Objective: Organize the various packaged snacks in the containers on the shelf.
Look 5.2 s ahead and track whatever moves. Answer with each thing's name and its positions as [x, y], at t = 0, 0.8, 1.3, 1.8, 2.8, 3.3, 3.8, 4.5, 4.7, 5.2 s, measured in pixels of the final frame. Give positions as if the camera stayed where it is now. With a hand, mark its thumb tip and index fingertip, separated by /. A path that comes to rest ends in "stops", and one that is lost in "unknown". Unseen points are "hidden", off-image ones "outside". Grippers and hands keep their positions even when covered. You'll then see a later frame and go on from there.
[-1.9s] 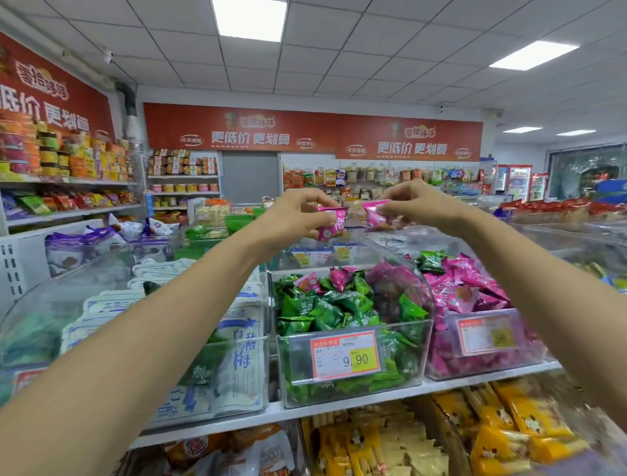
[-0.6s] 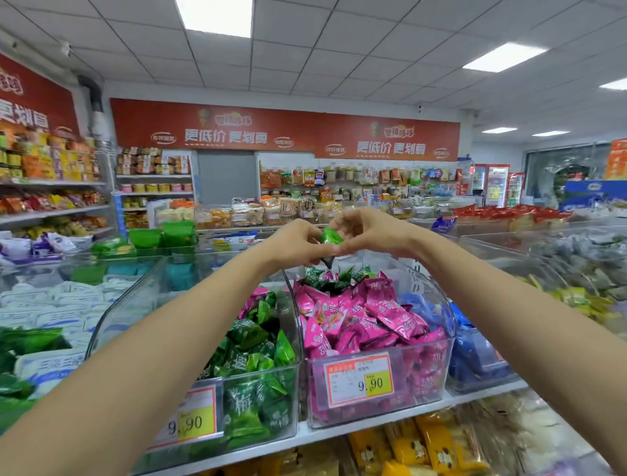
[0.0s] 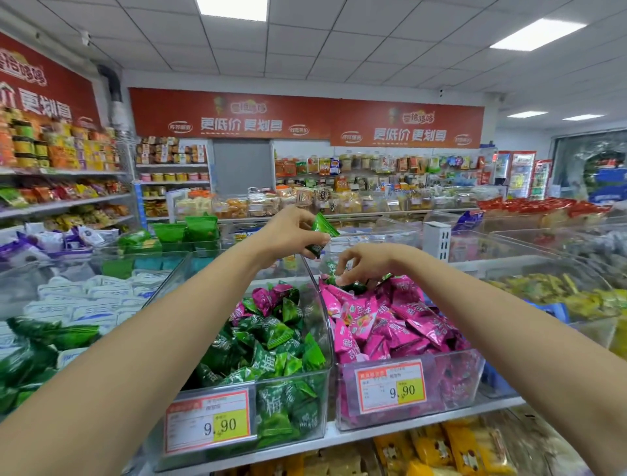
green candy packet: [321, 232] [319, 227] [229, 273] hidden hidden hidden hidden hidden hidden hidden
green candy packet: [353, 285] [341, 239] [267, 255] hidden hidden hidden hidden hidden hidden hidden
pink candy packet: [263, 299] [263, 299] [263, 299] [266, 303] [191, 262] [201, 258] [193, 265] [210, 251] [251, 236] hidden
pink candy packet: hidden hidden hidden hidden [241, 312] [234, 262] [220, 262] [236, 247] [275, 230] [368, 293]
pink candy packet: [282, 292] [282, 292] [282, 292] [282, 292] [282, 292] [282, 292] [282, 294] [286, 247] [342, 250] hidden
left hand: [330, 235]/[323, 242] [346, 228]/[332, 226] [237, 283]/[237, 274] [231, 288]/[234, 283] [192, 249]/[194, 252] [211, 235]/[214, 248] [210, 259]/[214, 251] [228, 243]/[231, 238] [270, 227]/[272, 221] [369, 290]/[368, 282]
right hand: [334, 281]/[338, 277] [336, 246]/[337, 231] [269, 256]/[258, 242] [265, 297]/[257, 292] [236, 296]/[234, 295] [231, 245]/[230, 247] [271, 284]/[264, 281] [271, 228]/[276, 236] [329, 230]/[333, 237] [400, 262]/[393, 265]

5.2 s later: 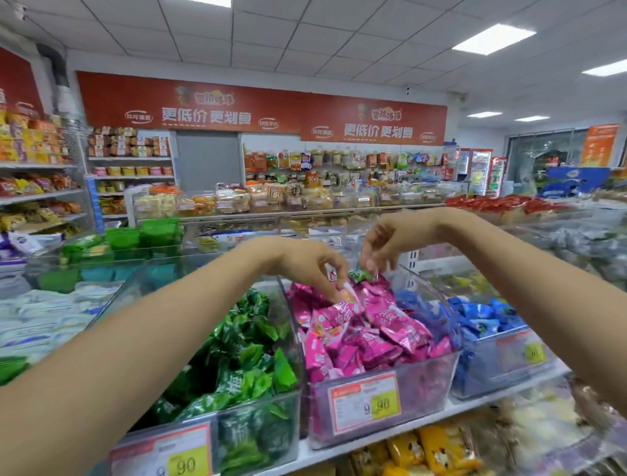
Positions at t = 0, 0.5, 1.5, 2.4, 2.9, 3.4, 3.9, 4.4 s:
green candy packet: [360, 277] [335, 282] [286, 237] [304, 248] [305, 250] [252, 241] hidden hidden
green candy packet: [353, 279] [353, 279] [353, 279] [353, 279] [349, 282] [293, 233] hidden hidden
left hand: [341, 298]/[340, 289] [335, 273]/[333, 271] [283, 242]/[278, 230] [316, 246]/[308, 236] [315, 246]/[308, 235] [264, 241]/[259, 231] [171, 330]/[190, 310] [163, 367]/[195, 328]
right hand: [372, 266]/[365, 269] [345, 282]/[341, 275] [304, 272]/[300, 265] [330, 236]/[332, 240] [342, 283]/[343, 279] [290, 222]/[291, 223] [226, 297]/[218, 290] [220, 331]/[210, 312]

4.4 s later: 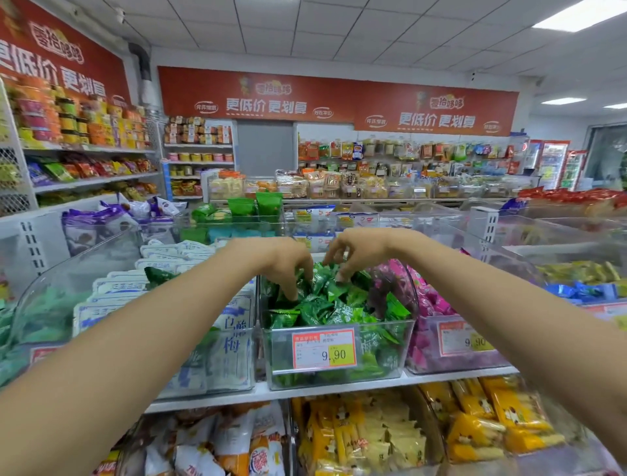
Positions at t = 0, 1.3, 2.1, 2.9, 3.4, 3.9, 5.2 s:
green candy packet: hidden [196, 274] [135, 285] [80, 254] [152, 248] [318, 288] hidden
green candy packet: hidden [157, 318] [157, 318] [145, 318] [247, 241] [348, 300] hidden
green candy packet: hidden [103, 326] [103, 326] [103, 326] [103, 326] [103, 326] [131, 307]
left hand: [299, 297]/[314, 275] [169, 290]/[167, 291] [132, 268]/[146, 270] [90, 267]/[90, 247] [167, 261]/[161, 246] [326, 299]/[328, 274] [141, 314]/[134, 318]
right hand: [335, 279]/[322, 265] [187, 266]/[193, 262] [145, 267]/[148, 267] [152, 311]/[163, 307] [255, 231]/[254, 231] [351, 292]/[350, 291] [175, 312]/[180, 299]

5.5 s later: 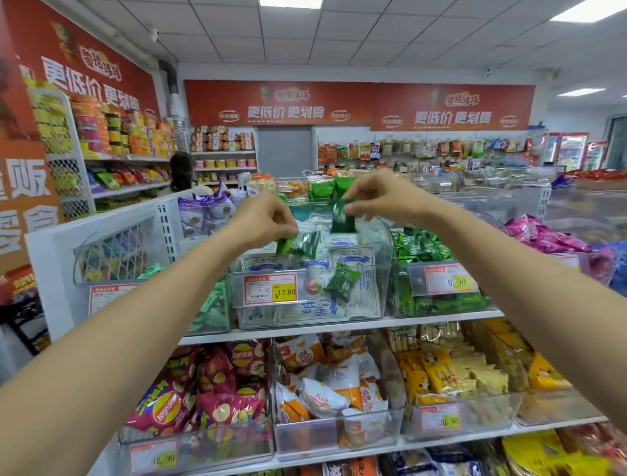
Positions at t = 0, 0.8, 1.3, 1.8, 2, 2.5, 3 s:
green candy packet: [342, 281] [342, 281] [342, 281] [288, 220] [259, 217] [292, 209] [449, 216]
green candy packet: [293, 240] [293, 240] [293, 240] [293, 240] [293, 240] [327, 200] [479, 233]
left hand: [298, 232]/[296, 233] [435, 234]/[433, 229] [347, 262]/[339, 263] [287, 204]/[281, 206] [257, 198]/[251, 200] [279, 197]/[298, 195] [437, 210]/[456, 201]
right hand: [346, 210]/[346, 210] [458, 235]/[453, 231] [372, 213]/[367, 211] [324, 211]/[320, 213] [292, 219]/[290, 211] [325, 184]/[335, 197] [468, 222]/[470, 222]

